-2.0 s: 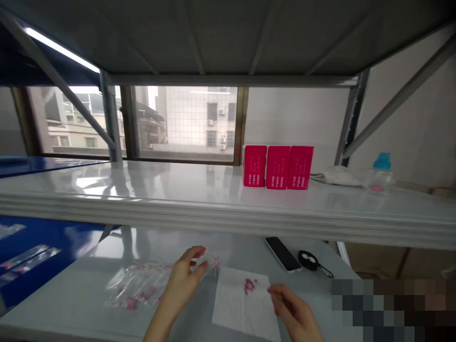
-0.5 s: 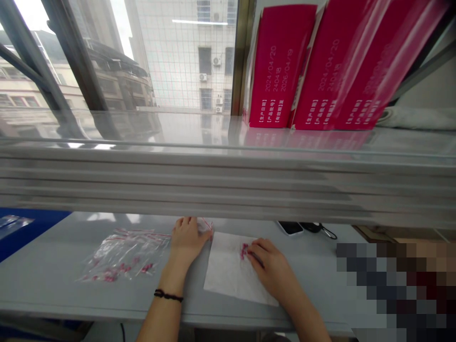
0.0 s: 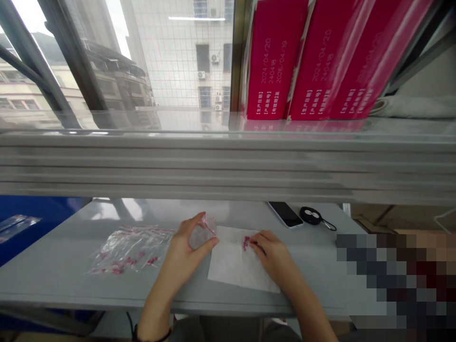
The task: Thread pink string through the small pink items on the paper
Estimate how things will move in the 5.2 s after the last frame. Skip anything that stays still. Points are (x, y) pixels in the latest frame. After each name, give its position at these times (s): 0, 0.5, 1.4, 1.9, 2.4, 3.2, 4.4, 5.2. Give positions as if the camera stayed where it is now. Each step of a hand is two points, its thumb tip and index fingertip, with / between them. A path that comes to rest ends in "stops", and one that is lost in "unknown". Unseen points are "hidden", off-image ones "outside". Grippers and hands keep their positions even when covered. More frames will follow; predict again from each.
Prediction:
small clear zip bag with red seal line: (202, 233) (223, 255) (220, 253) (218, 252) (219, 252) (226, 255) (234, 263) (239, 271)
small pink pieces: hidden hidden hidden hidden (248, 241) (239, 242) hidden hidden
left hand: (211, 235)/(205, 213) (232, 266)/(230, 233) (230, 258)/(226, 231) (228, 257)/(225, 231) (228, 257)/(226, 231) (237, 262)/(233, 235) (233, 251)/(236, 256) (235, 257)/(234, 271)
right hand: (254, 242)/(249, 245) (241, 250)/(235, 254) (259, 239)/(250, 236) (254, 237)/(248, 240) (253, 239)/(248, 243) (243, 243)/(235, 241) (238, 252)/(237, 258) (241, 257)/(248, 270)

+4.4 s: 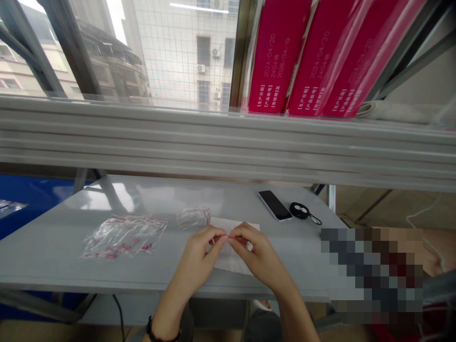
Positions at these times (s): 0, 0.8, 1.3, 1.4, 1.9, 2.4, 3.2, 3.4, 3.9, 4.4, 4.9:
small clear zip bag with red seal line: (227, 249) (231, 255) (235, 258) (237, 257) (135, 235) hidden hidden hidden hidden hidden hidden
small pink pieces: hidden hidden (224, 271) (227, 271) (127, 247) hidden hidden hidden hidden hidden hidden
left hand: (227, 238)/(229, 243) (229, 243)/(227, 256) (230, 245)/(227, 263) (228, 244)/(224, 261) (119, 221)/(124, 226) (159, 209)/(157, 198) (208, 222)/(201, 203) stops
right hand: (231, 239)/(230, 244) (234, 243)/(240, 255) (245, 246)/(254, 260) (250, 243)/(256, 257) (265, 229)/(261, 237) (261, 230)/(258, 237) (250, 233)/(244, 236) (251, 233)/(245, 236) (247, 237)/(236, 235) (244, 241)/(233, 241) (242, 242)/(234, 240)

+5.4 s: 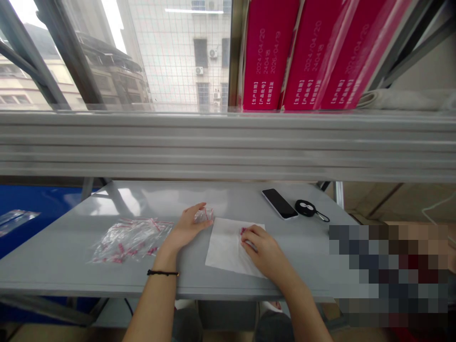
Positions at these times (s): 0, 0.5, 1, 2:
small clear zip bag with red seal line: (204, 216) (198, 220) (205, 233) (223, 245)
left hand: (210, 220)/(205, 204) (207, 225)/(200, 202) (221, 244)/(215, 212) (236, 263)/(230, 221)

